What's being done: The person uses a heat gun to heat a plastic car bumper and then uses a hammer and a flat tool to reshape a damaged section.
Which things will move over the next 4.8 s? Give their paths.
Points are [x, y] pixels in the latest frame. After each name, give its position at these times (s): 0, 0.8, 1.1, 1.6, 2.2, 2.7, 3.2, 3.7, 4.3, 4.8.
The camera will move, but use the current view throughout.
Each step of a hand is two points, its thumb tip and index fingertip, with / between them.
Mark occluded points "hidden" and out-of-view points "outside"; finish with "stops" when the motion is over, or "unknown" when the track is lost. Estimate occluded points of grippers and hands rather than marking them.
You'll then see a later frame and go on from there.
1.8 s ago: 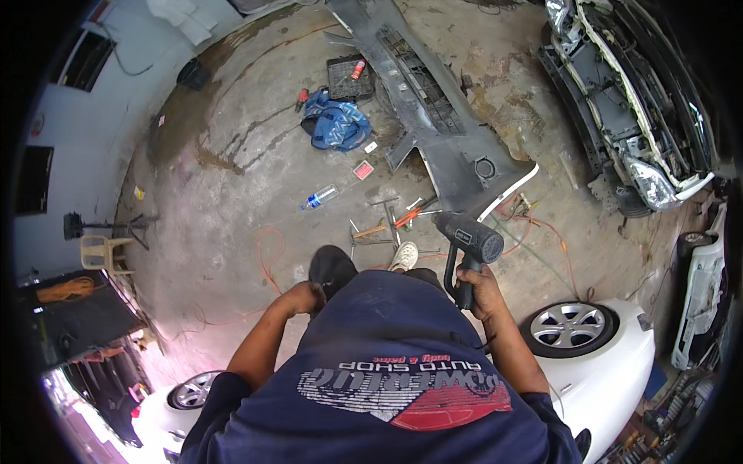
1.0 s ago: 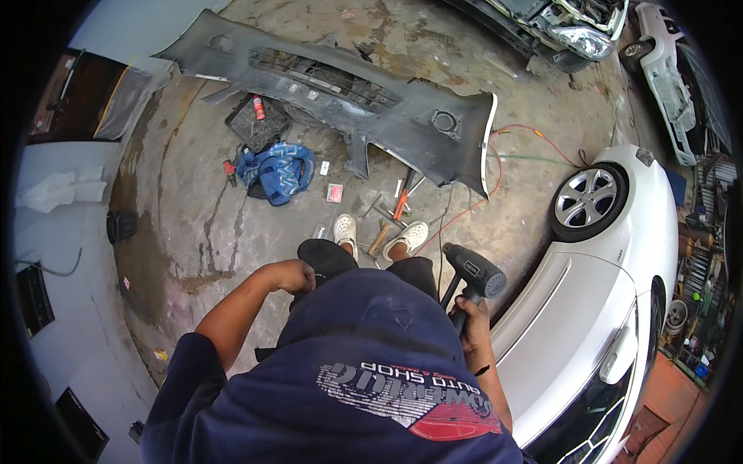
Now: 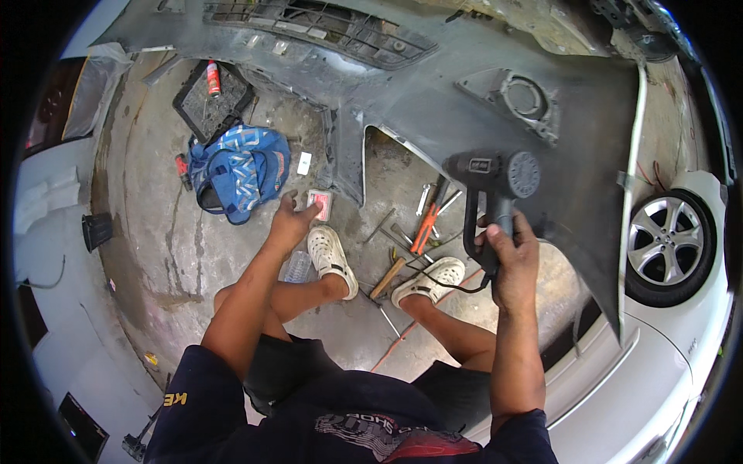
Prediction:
black heat gun: [499, 183] [466, 149] [465, 161] [382, 99] [374, 103] [390, 119] [412, 120] [380, 117] [367, 105] [394, 112]
gray plastic car bumper: [389, 75] [389, 75] [389, 75] [389, 75] [346, 91] [360, 95] [362, 96] [361, 89] [344, 91] [345, 95]
left hand: [322, 204]/[297, 195] [325, 197]/[311, 189] [338, 195]/[324, 197] [354, 178]/[337, 176] [312, 131]/[304, 137] [306, 134]/[298, 135] [312, 135]/[306, 133] [314, 136]/[308, 135] [310, 136]/[303, 132] [338, 202]/[361, 186]
right hand: [490, 225]/[491, 209] [473, 207]/[480, 170] [484, 212]/[479, 182] [401, 132]/[404, 112] [387, 124]/[393, 110] [401, 154]/[416, 130] [423, 164]/[441, 138] [387, 158]/[407, 130] [375, 144]/[394, 118] [409, 155]/[421, 128]

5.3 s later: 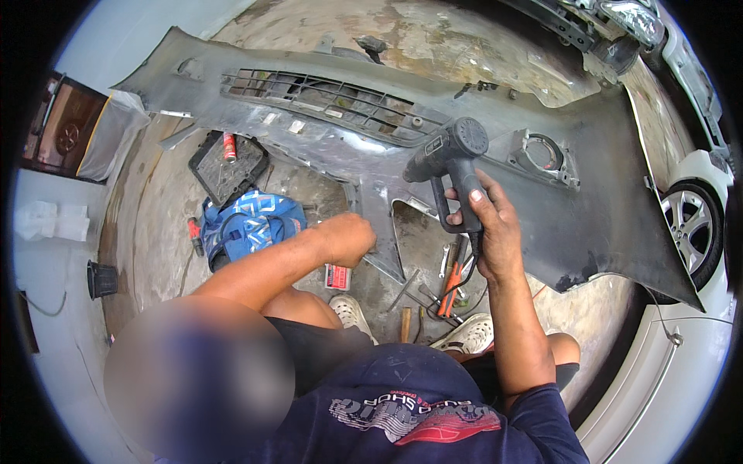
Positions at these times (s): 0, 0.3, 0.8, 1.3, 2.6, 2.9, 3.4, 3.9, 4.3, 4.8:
black heat gun: [450, 155] [453, 156] [455, 153] [448, 155] [500, 170] [511, 170] [502, 173] [479, 171] [464, 165] [424, 155]
gray plastic car bumper: [383, 148] [390, 150] [401, 146] [384, 148] [399, 158] [400, 157] [400, 159] [396, 158] [390, 155] [378, 154]
left hand: [351, 252]/[362, 249] [354, 246]/[359, 244] [354, 263]/[366, 238] [363, 205]/[341, 212] [361, 206]/[350, 209] [357, 203]/[346, 207] [356, 204]/[344, 207] [358, 206]/[347, 208] [360, 207]/[348, 210] [360, 216]/[348, 221]
right hand: [472, 191]/[469, 173] [475, 191]/[470, 175] [476, 189]/[470, 173] [474, 190]/[470, 173] [538, 199]/[528, 187] [554, 195]/[537, 185] [546, 199]/[530, 188] [524, 196]/[509, 186] [506, 192]/[493, 182] [458, 181]/[455, 168]

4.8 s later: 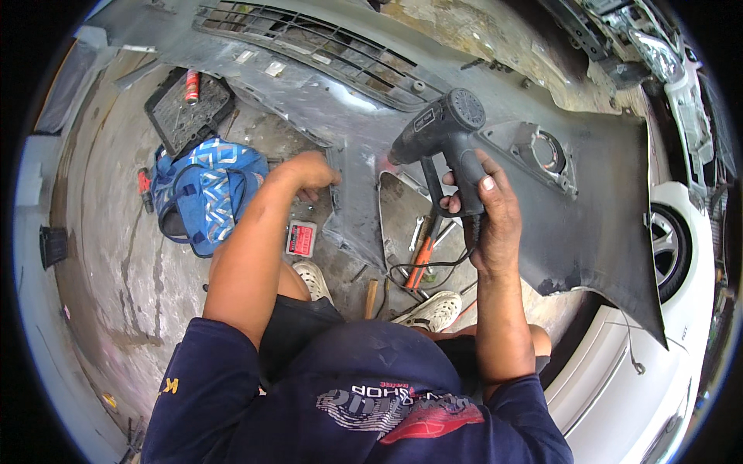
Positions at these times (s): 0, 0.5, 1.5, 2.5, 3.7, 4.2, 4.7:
black heat gun: [446, 133] [383, 107] [353, 92] [384, 92] [393, 98] [448, 132] [494, 156]
gray plastic car bumper: [377, 116] [342, 95] [321, 89] [340, 91] [345, 91] [367, 113] [365, 115]
left hand: [339, 181]/[323, 183] [305, 143]/[296, 149] [293, 137]/[282, 146] [306, 143]/[294, 143] [312, 148]/[304, 151] stops
right hand: [487, 176]/[471, 153] [412, 142]/[411, 124] [380, 121]/[381, 104] [418, 129]/[410, 112] [423, 140]/[419, 119] [495, 177]/[481, 153] [542, 201]/[525, 178]

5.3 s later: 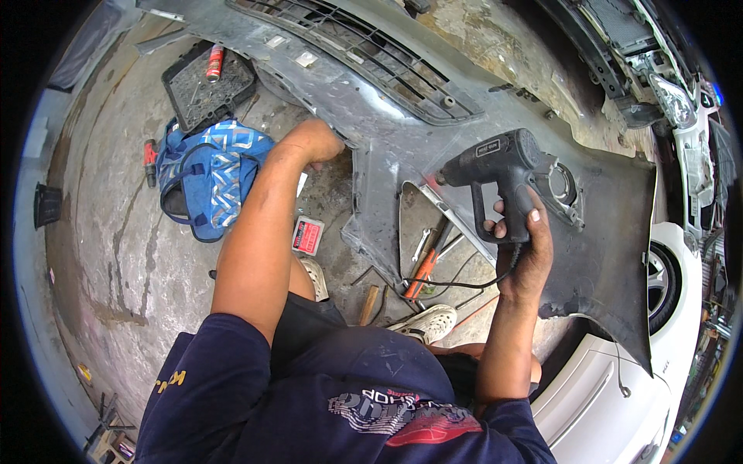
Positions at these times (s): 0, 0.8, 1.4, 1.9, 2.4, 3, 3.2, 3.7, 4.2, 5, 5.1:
black heat gun: [497, 166] [445, 124] [428, 114] [421, 108] [419, 105] [416, 100] [425, 108] [455, 127] [444, 124] [451, 137] [460, 140]
gray plastic car bumper: [401, 123] [394, 119] [380, 108] [375, 104] [372, 100] [364, 88] [372, 93] [400, 117] [390, 107] [388, 117] [397, 120]
left hand: [339, 148]/[327, 150] [340, 148]/[329, 147] [342, 146]/[330, 148] [339, 148]/[326, 148] [343, 148]/[336, 141] [353, 166]/[339, 167] [355, 177]/[344, 180] [358, 182]/[346, 187] [347, 164]/[338, 168] [338, 129]/[326, 126] [340, 128]/[325, 126]
right hand: [537, 212]/[521, 188] [483, 164]/[470, 145] [460, 149]/[453, 131] [451, 144]/[447, 126] [449, 144]/[445, 124] [447, 145]/[441, 122] [456, 149]/[451, 128] [483, 163]/[480, 144] [466, 180]/[472, 148] [466, 200]/[482, 158] [458, 201]/[481, 156]

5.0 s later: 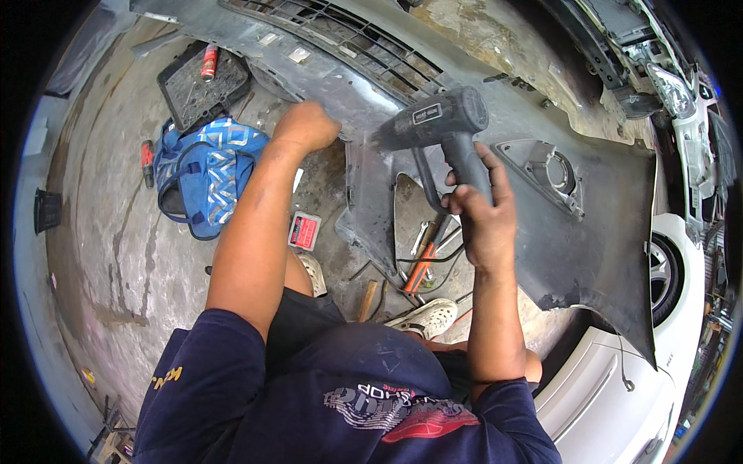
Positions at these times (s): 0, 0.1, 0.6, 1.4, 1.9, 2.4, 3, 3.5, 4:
black heat gun: [441, 125] [451, 129] [442, 149] [353, 129] [330, 136] [316, 161] [359, 150] [373, 153] [374, 153]
gray plastic car bumper: [381, 110] [390, 113] [403, 115] [403, 115] [403, 115] [410, 121] [413, 120] [420, 125] [420, 127]
left hand: [329, 123]/[317, 120] [331, 122]/[317, 121] [420, 148]/[406, 132] [366, 172]/[328, 141] [347, 181]/[308, 151] [329, 211]/[305, 171] [365, 192]/[351, 172] [373, 192]/[360, 172] [371, 191]/[359, 172]
right hand: [458, 190]/[474, 146] [450, 190]/[473, 144] [427, 222]/[468, 172] [420, 267]/[419, 238] [589, 288]/[580, 273] [639, 220]/[634, 195] [648, 250]/[642, 229] [641, 288]/[640, 260] [639, 292]/[639, 264]

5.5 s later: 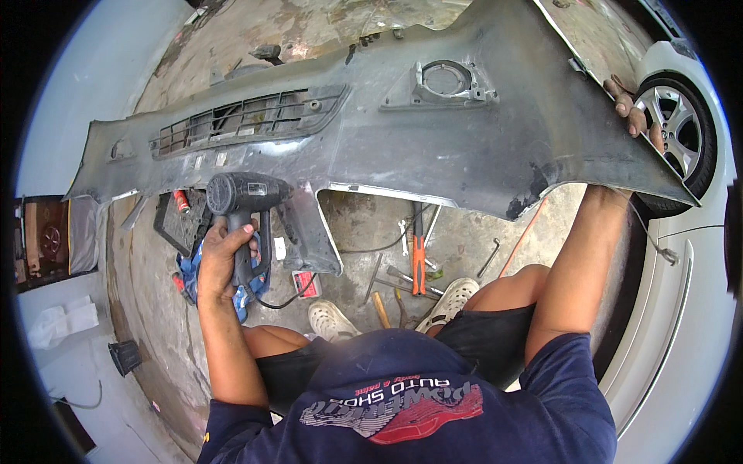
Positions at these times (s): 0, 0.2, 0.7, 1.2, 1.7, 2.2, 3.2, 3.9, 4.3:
black heat gun: [245, 201] [243, 201] [246, 200] [249, 196] [241, 192] [237, 189] [262, 173] [273, 171] [263, 171]
gray plastic car bumper: [319, 145] [316, 144] [319, 152] [317, 157] [323, 154] [325, 155] [284, 136] [318, 132] [338, 130]
left hand: [250, 226]/[247, 218] [247, 227]/[245, 219] [250, 226]/[250, 217] [253, 221]/[251, 213] [252, 210]/[249, 206] [247, 207]/[244, 203] [269, 196]/[270, 190] [268, 196]/[273, 190] [259, 193]/[261, 188]
right hand: [659, 131]/[639, 136] [654, 130]/[636, 139] [659, 125]/[631, 127] [654, 122]/[630, 123] [650, 120]/[629, 120] [649, 118]/[626, 119] [633, 96]/[607, 81] [642, 99]/[620, 97] [645, 97]/[622, 99]

